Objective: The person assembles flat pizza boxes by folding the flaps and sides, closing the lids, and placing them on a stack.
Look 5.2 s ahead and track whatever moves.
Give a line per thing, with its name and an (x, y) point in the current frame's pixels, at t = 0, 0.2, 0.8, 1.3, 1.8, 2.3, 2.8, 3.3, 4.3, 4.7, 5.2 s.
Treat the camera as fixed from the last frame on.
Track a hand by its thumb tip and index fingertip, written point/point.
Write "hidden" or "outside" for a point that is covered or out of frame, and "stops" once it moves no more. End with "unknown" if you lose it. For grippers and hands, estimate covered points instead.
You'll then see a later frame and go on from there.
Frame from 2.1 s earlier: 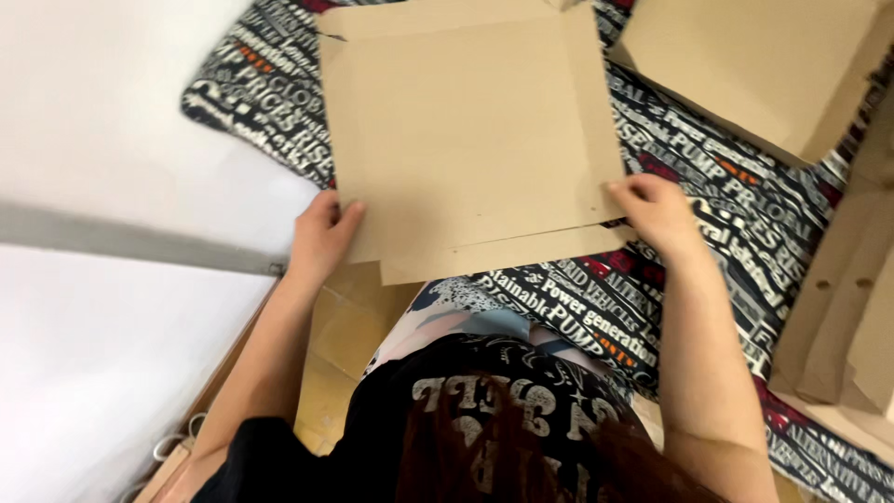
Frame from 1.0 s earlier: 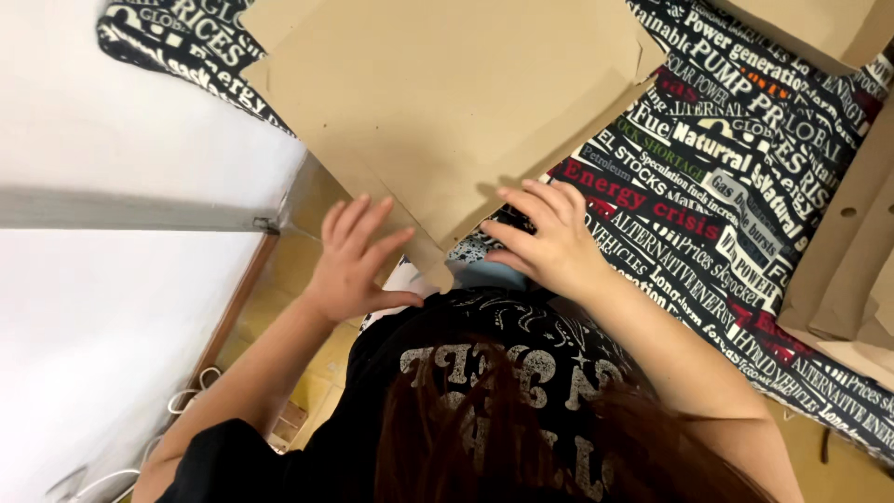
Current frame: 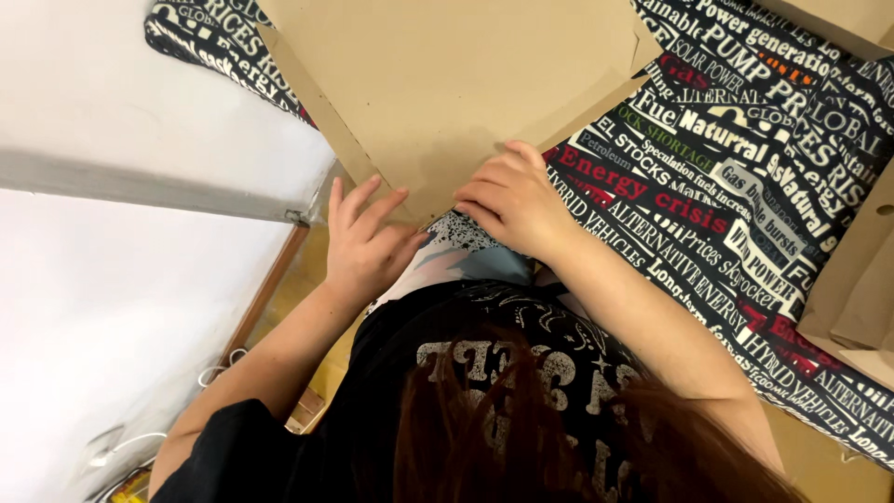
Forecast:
cardboard pizza box base: (454, 56) (453, 59) (462, 64) (481, 57) (621, 150) (620, 162) (624, 168) (620, 174) (623, 181) (636, 180) (633, 179)
left hand: (427, 230)/(410, 229) (431, 228)/(410, 232) (470, 226)/(422, 199) (437, 202)/(411, 158) (476, 23)/(473, 11) outside outside outside (585, 12)/outside outside/(586, 4) outside
right hand: (452, 201)/(459, 198) (444, 207)/(458, 204) (448, 208)/(456, 204) (514, 229)/(505, 227) (730, 333)/(712, 316) (728, 325)/(764, 281) (720, 326)/(754, 283) (718, 325)/(752, 283) (717, 318)/(747, 281) (730, 312)/(760, 283) (736, 312)/(772, 282)

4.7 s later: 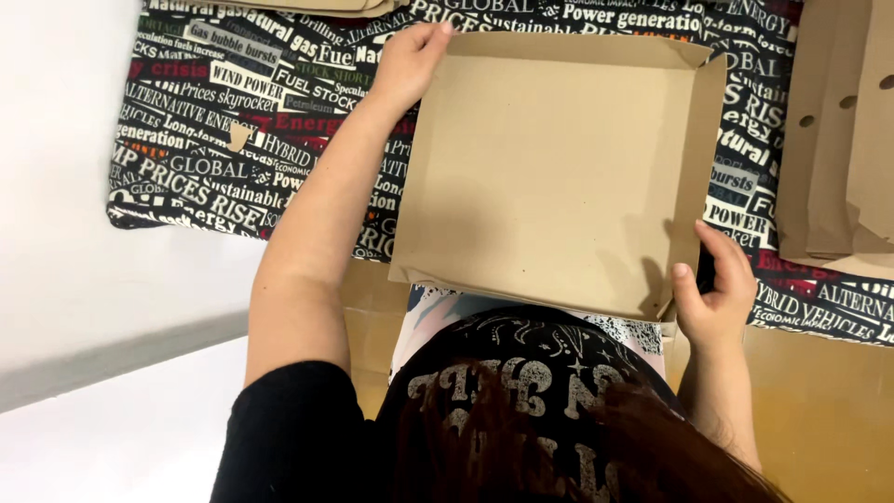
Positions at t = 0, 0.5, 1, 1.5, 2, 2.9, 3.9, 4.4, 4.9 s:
cardboard pizza box lid: outside outside outside outside outside outside (614, 19) (615, 128) (564, 160)
left hand: (448, 28)/(450, 48) (452, 32)/(456, 30) outside outside outside outside (451, 54)/(447, 11) (434, 149)/(416, 70) (382, 290)/(376, 190)
right hand: (681, 263)/(699, 226) (687, 260)/(708, 221) (774, 35)/(784, 19) outside outside outside (696, 92)/(735, 38) (674, 196)/(731, 124) (634, 352)/(719, 258)

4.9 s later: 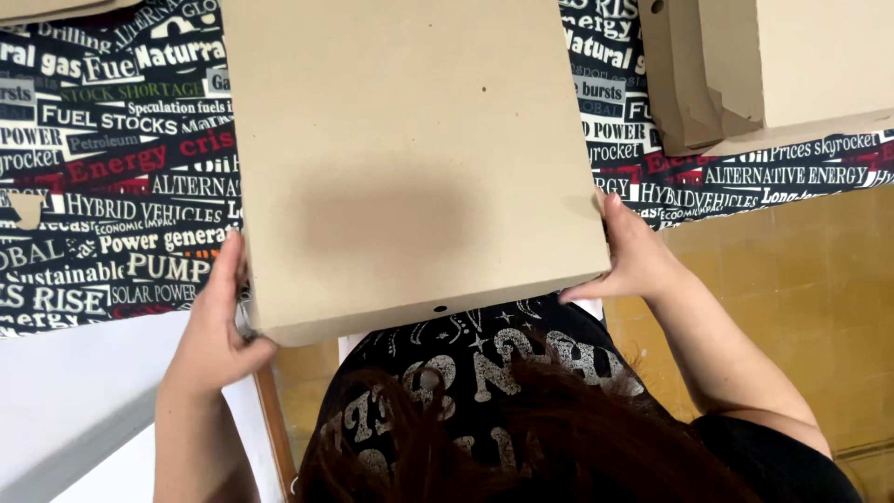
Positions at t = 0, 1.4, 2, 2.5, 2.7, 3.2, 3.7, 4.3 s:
cardboard pizza box lid: (416, 147) (418, 99) (413, 116) (679, 37) (763, 44) outside outside outside
left hand: (287, 334)/(234, 229) (293, 205)/(263, 149) (299, 201)/(294, 164) (477, 97)/(474, 56) (597, 14)/outside outside (384, 5)/outside (431, 14)/outside
right hand: (562, 298)/(608, 189) (570, 164)/(569, 96) (583, 145)/(590, 91) outside outside outside outside (890, 69)/outside

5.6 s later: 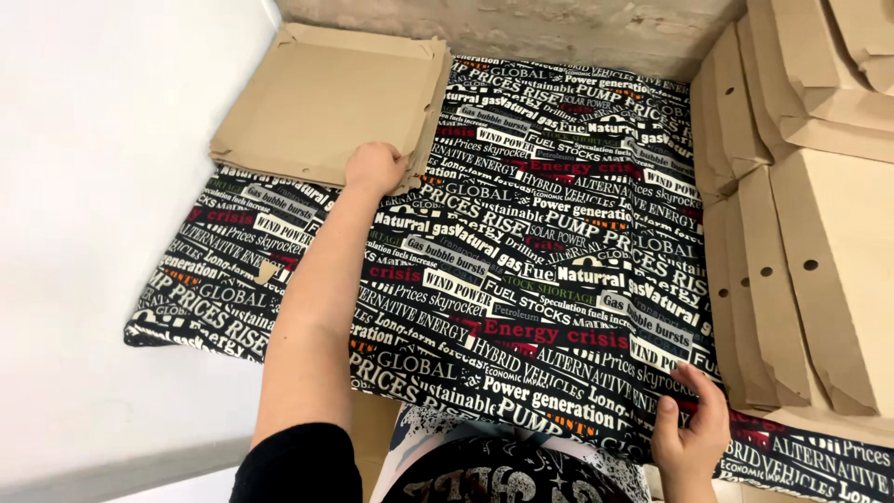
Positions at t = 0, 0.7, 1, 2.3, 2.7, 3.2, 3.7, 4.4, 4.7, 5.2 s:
cardboard pizza box lid blank: (335, 105) (470, 236) (476, 259) (487, 254) (459, 246) (442, 243) (456, 256) (458, 266) (459, 267) (479, 277)
left hand: (408, 156)/(399, 170) (452, 364)/(462, 351) (407, 421)/(383, 362) (365, 247)/(361, 202) (399, 189)/(399, 170) (364, 391)/(369, 371) (392, 384)/(394, 376) (403, 398)/(394, 372) (407, 399)/(398, 372) (403, 400)/(407, 400)
right hand: (671, 395)/(685, 366) (647, 391)/(665, 366) (582, 391)/(602, 365) (589, 403)/(580, 383) (503, 416)/(494, 391) (414, 377)/(405, 350) (400, 379)/(403, 374) (490, 319)/(488, 297) (563, 270)/(580, 251) (581, 267)/(603, 267)

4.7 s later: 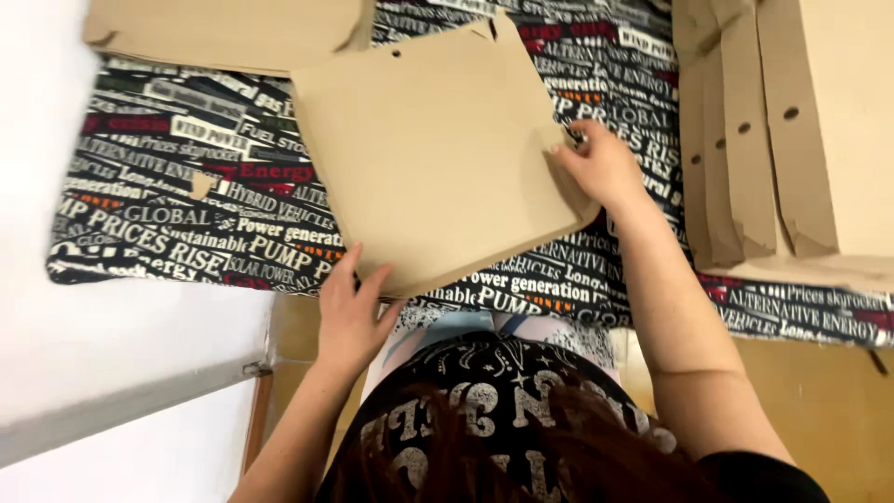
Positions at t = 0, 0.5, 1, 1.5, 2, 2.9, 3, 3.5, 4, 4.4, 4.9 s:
cardboard pizza box lid blank: (440, 156) (462, 167) (498, 126) (482, 140) (472, 144) (504, 164) (512, 163) (496, 151) (506, 164) (528, 193) (514, 190)
left hand: (402, 298)/(390, 273) (398, 300)/(402, 299) (329, 159)/(333, 157) (413, 239)/(435, 203) (443, 286)/(442, 281) (441, 307)/(435, 287) (435, 298)/(434, 293) (362, 246)/(370, 244) (329, 170)/(337, 175) (411, 176)/(426, 173) (383, 277)/(383, 266)
right hand: (554, 147)/(571, 125) (573, 143)/(594, 142) (581, 204)/(584, 217) (506, 293)/(501, 239) (467, 267)/(471, 254) (442, 304)/(440, 284) (460, 289)/(460, 257) (619, 239)/(612, 211) (544, 293)/(535, 287) (442, 287)/(434, 281) (445, 284)/(445, 282)

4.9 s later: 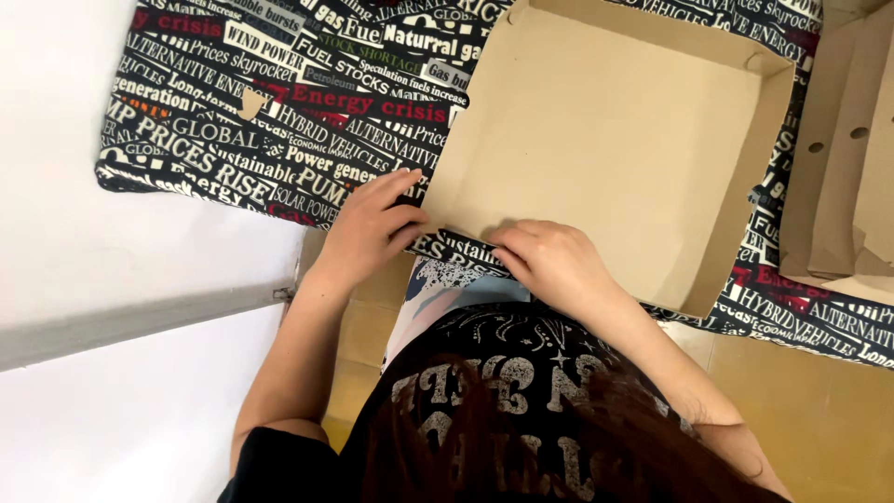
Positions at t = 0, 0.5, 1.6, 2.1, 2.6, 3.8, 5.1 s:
cardboard pizza box lid blank: (608, 156) (610, 155) (625, 138) outside outside stops
cardboard pizza box base blank: outside outside outside outside outside (437, 82) (394, 139)
left hand: (426, 229)/(427, 217) (444, 222)/(442, 224) (471, 214)/(469, 211) outside outside (368, 259)/(380, 247) (334, 257)/(348, 262)
right hand: (493, 248)/(493, 245) (492, 250)/(483, 240) (590, 253)/(593, 224) (713, 260)/(743, 239) (714, 260)/(735, 241) (589, 235)/(630, 187) (550, 264)/(540, 249)

